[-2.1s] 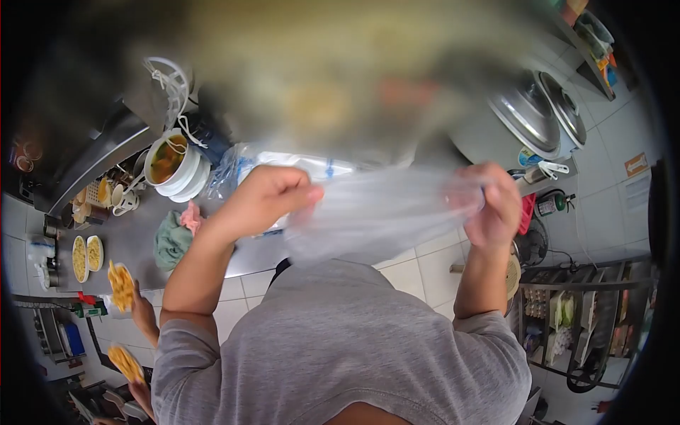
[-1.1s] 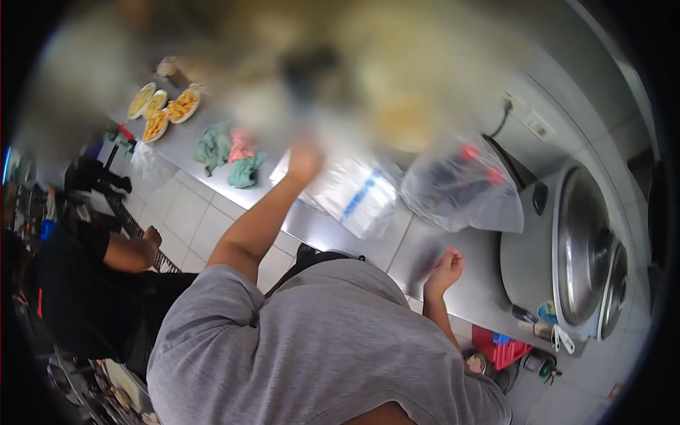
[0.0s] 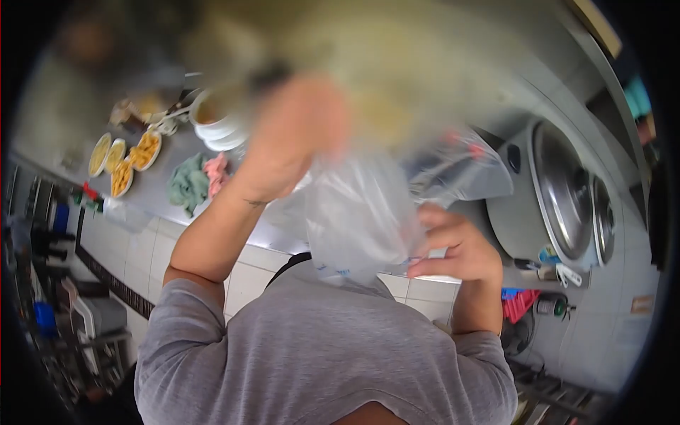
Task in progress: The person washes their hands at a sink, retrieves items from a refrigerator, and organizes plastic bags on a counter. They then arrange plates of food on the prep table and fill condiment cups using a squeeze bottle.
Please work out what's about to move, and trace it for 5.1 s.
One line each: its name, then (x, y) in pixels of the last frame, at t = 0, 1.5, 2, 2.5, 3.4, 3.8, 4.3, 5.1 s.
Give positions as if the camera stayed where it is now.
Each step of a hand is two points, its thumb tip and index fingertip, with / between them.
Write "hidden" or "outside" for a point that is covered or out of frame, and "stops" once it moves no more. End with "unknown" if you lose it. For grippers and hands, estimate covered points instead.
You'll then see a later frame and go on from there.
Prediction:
clear plastic bag: (359, 218) (332, 191) (372, 207) (433, 171) (460, 158) (460, 158) hidden hidden
clear plastic bag: hidden hidden hidden hidden (339, 174) (405, 225) (427, 168) (443, 154)
left hand: (352, 134)/(350, 116) (302, 171)/(301, 160) (335, 139)/(327, 160) (397, 151)/(396, 152) (290, 166)/(294, 150) (347, 176)/(345, 168) (392, 155)/(388, 150) (297, 178)/(305, 154)
right hand: (422, 266)/(427, 252) (353, 180)/(358, 173) (427, 254)/(431, 244) (454, 187)/(452, 188) (366, 189)/(376, 182) (488, 231)/(484, 224) (447, 187)/(448, 188) (347, 182)/(355, 174)

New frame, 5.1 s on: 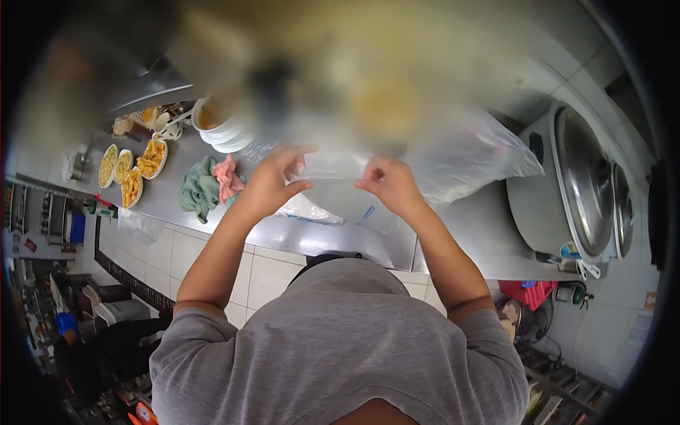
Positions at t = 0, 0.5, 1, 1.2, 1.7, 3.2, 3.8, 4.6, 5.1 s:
clear plastic bag: (335, 191) (353, 242) (489, 216) (460, 170) (471, 164) (471, 164) (471, 164) hidden hidden
clear plastic bag: hidden hidden hidden hidden (353, 186) (521, 253) (524, 240) (447, 156) (442, 161)
left hand: (306, 187)/(313, 161) (333, 222)/(340, 196) (402, 85)/(412, 93) (405, 133)/(415, 138) (318, 167)/(320, 161) (462, 237)/(481, 190) (451, 191)/(445, 195) (391, 148)/(380, 150) (217, 306)/(218, 303)
right hand: (361, 187)/(370, 178) (410, 243)/(425, 235) (554, 179)/(542, 174) (478, 176)/(476, 175) (432, 204)/(434, 201) (520, 272)/(534, 262) (570, 240)/(559, 233) (470, 177)/(469, 175) (290, 239)/(288, 230)

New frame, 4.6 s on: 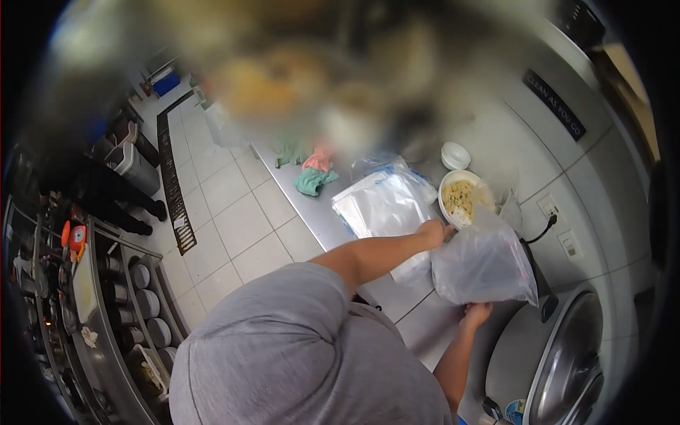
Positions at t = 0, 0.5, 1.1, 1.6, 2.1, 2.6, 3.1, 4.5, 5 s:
left hand: (448, 231)/(439, 227) (231, 224)/(233, 224) (171, 185)/(174, 186) (186, 211)/(185, 218) (168, 173)/(168, 175) (191, 125)/(190, 129) (183, 124)/(182, 128) unknown
right hand: (484, 297)/(485, 296) (335, 226)/(338, 219) (237, 155)/(237, 153) (229, 104)/(229, 105) (206, 81)/(208, 81) (209, 74)/(212, 75) (210, 59)/(213, 59) unknown

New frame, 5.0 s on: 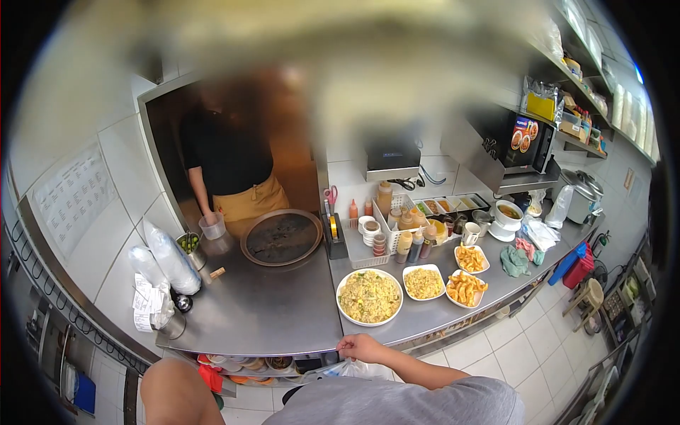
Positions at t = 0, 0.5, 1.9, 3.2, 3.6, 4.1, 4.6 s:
large round bowl of fried rice: (369, 296) (369, 296) (369, 296) (247, 275) (250, 280) stops
square plate of fried strips: (465, 289) (465, 289) (465, 289) (465, 289) (465, 289) (465, 289) (399, 297)
square plate of fried strips: (471, 258) (471, 258) (471, 258) (471, 258) (471, 258) (470, 257) (457, 266)

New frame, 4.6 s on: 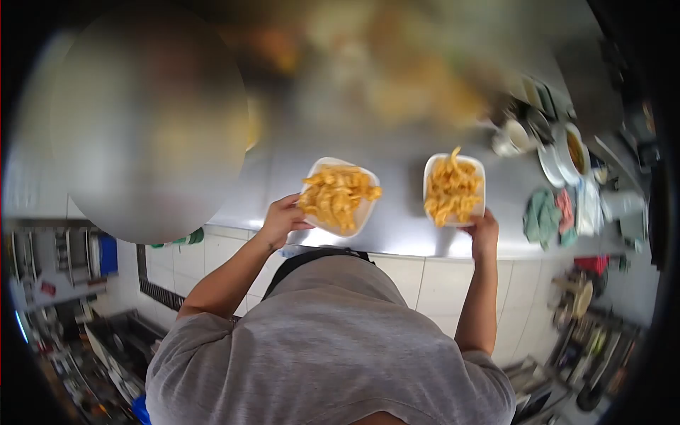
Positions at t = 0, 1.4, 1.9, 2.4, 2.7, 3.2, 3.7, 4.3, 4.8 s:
square plate of fried strips: (339, 197) hidden (233, 184) stops
square plate of fried strips: (455, 190) (189, 185) stops
small white condiment cup: hidden hidden hidden (331, 87) (341, 157) (339, 197) (352, 178) (331, 176) hidden
squeeze bottle of brown sauce: hidden hidden hidden hidden (406, 57) (471, 37) (413, 187) (395, 174) (398, 163)
left hand: (304, 214)/(310, 198) (306, 84)/(310, 68) (365, 46)/(352, 42) (345, 95)/(330, 75) (350, 171)/(338, 132) (344, 212)/(333, 172) (348, 200)/(339, 145) (329, 193)/(316, 138) (308, 151)/(285, 113)
right hand: (473, 215)/(469, 204) (420, 184)/(414, 176) (496, 84)/(493, 76) (425, 41)/(420, 27) (412, 74)/(405, 55) (463, 45)/(493, 16) (394, 191)/(384, 169) (371, 176)/(366, 165) (372, 156)/(371, 148)

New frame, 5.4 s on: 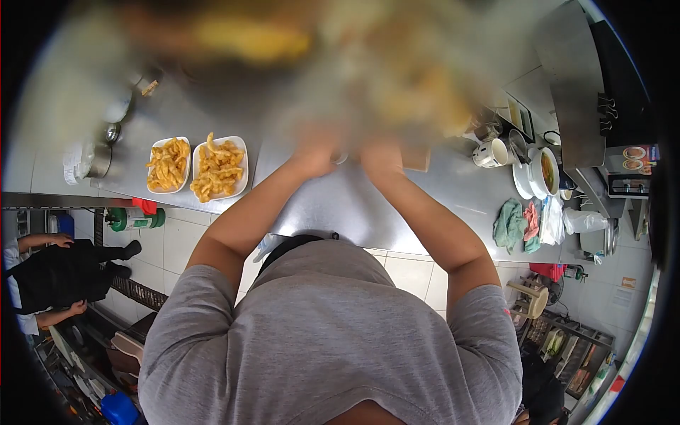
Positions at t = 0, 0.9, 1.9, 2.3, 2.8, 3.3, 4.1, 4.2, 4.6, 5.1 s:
small white condiment cup: (337, 154) (297, 151) (292, 152) (292, 152) (292, 152) (292, 152) (292, 152) (292, 152) (292, 152) hidden
squeeze bottle of brown sauce: (402, 156) (417, 61) hidden hidden hidden hidden (400, 33) (400, 33) (400, 33) hidden
green cleaning cloth: (510, 224) (510, 224) (471, 216) (390, 156) (425, 258) (373, 183) (436, 221) (440, 220) (455, 210) (473, 197)
left hand: (333, 166)/(345, 118) (306, 176)/(297, 136) (344, 191)/(347, 168) (332, 210)/(328, 190) (245, 211)/(230, 197) (241, 202)/(250, 188) unknown
right hand: (367, 149)/(367, 139) (401, 68)/(423, 47) (462, 204)/(474, 196) (356, 150)/(360, 133) (401, 269)/(400, 262) (341, 168)/(352, 148) (424, 204)/(437, 195) (429, 202)/(442, 192) unknown

